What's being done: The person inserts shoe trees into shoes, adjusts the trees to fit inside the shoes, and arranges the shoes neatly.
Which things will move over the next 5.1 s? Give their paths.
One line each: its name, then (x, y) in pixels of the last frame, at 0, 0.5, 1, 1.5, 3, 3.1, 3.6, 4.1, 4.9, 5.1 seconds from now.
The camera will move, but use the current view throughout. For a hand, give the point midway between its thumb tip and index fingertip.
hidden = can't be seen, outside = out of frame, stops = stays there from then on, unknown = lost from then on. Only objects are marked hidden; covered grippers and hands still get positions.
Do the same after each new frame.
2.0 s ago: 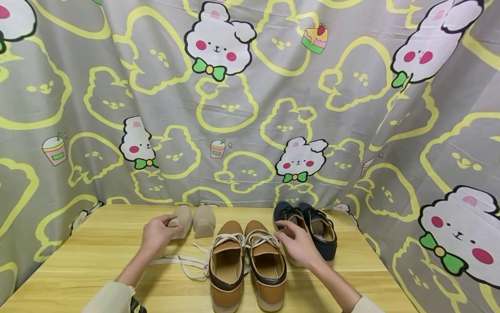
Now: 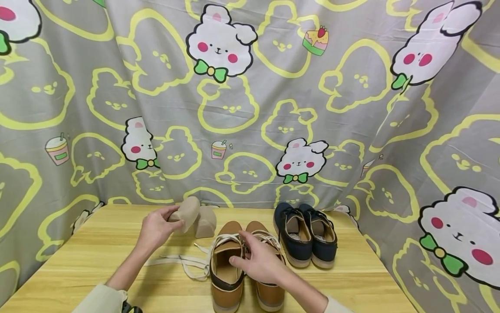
beige shoe tree: (187, 213) (191, 213) (193, 215) (195, 217) (215, 226) (217, 230) (220, 251) (217, 263) stops
left hand: (180, 215) (183, 215) (186, 216) (189, 219) (209, 230) (210, 234) (212, 254) (207, 263) (209, 261) (213, 260)
right hand: (233, 247) (234, 262) (233, 262) unknown

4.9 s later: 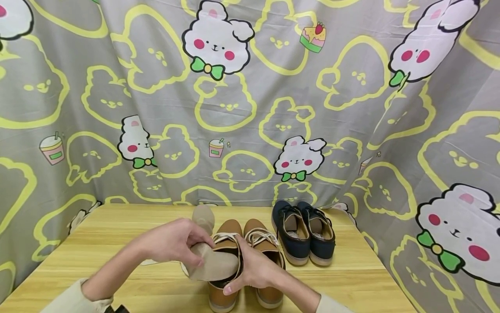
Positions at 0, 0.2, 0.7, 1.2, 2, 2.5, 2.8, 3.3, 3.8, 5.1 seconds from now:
beige shoe tree: (214, 263) (216, 263) (220, 261) (222, 259) stops
left hand: (206, 260) (210, 259) (224, 257) (231, 253) (226, 257) (229, 258) (228, 258) (228, 250) (226, 246) (224, 252)

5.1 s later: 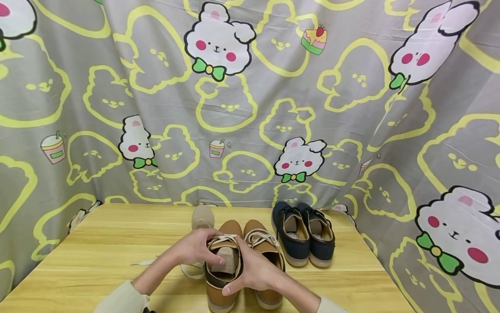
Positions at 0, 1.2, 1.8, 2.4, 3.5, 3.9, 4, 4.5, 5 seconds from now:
left hand: (224, 252) (223, 251) (224, 251) (224, 250) (223, 250) (223, 250) (223, 250) (222, 247) (216, 242)

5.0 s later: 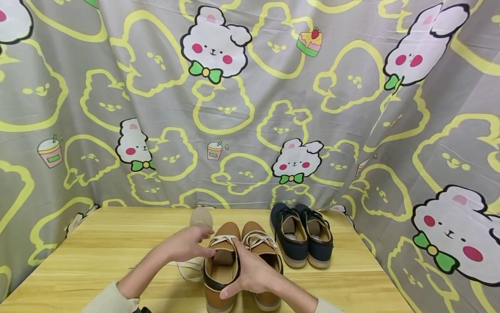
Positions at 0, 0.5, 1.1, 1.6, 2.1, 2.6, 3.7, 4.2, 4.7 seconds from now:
left hand: (214, 244) (207, 217) (205, 217) (203, 223) (202, 224) (202, 225) (205, 223) stops
right hand: (226, 265) (226, 265) (226, 265) (226, 265) (226, 265) (226, 265) (226, 265) (228, 263) (250, 246)

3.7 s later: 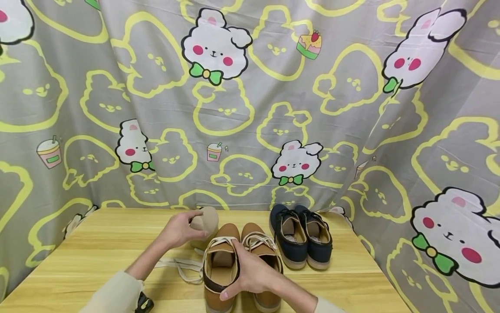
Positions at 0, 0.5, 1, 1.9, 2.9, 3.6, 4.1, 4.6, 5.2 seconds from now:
beige shoe tree: (205, 222) (208, 221) (208, 221) (208, 220) (228, 231) (245, 260) (252, 267) (257, 264) (261, 261)
left hand: (205, 224) (207, 224) (206, 223) (207, 224) (227, 233) (240, 262) (246, 271) (250, 270) (267, 262)
right hand: (226, 266) (228, 264) (250, 248) (268, 262) (265, 262) stops

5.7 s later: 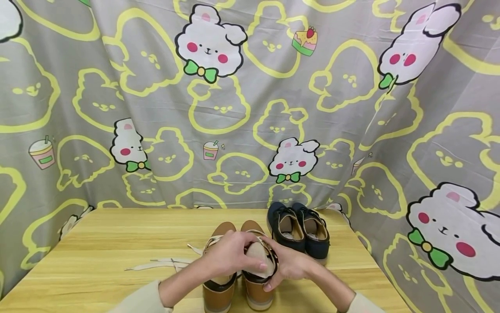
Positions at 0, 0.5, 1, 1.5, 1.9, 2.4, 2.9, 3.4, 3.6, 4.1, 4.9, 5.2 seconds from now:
left hand: (265, 262) (260, 262) (264, 260) (265, 259) (265, 259) (265, 259) (260, 253) (253, 252) stops

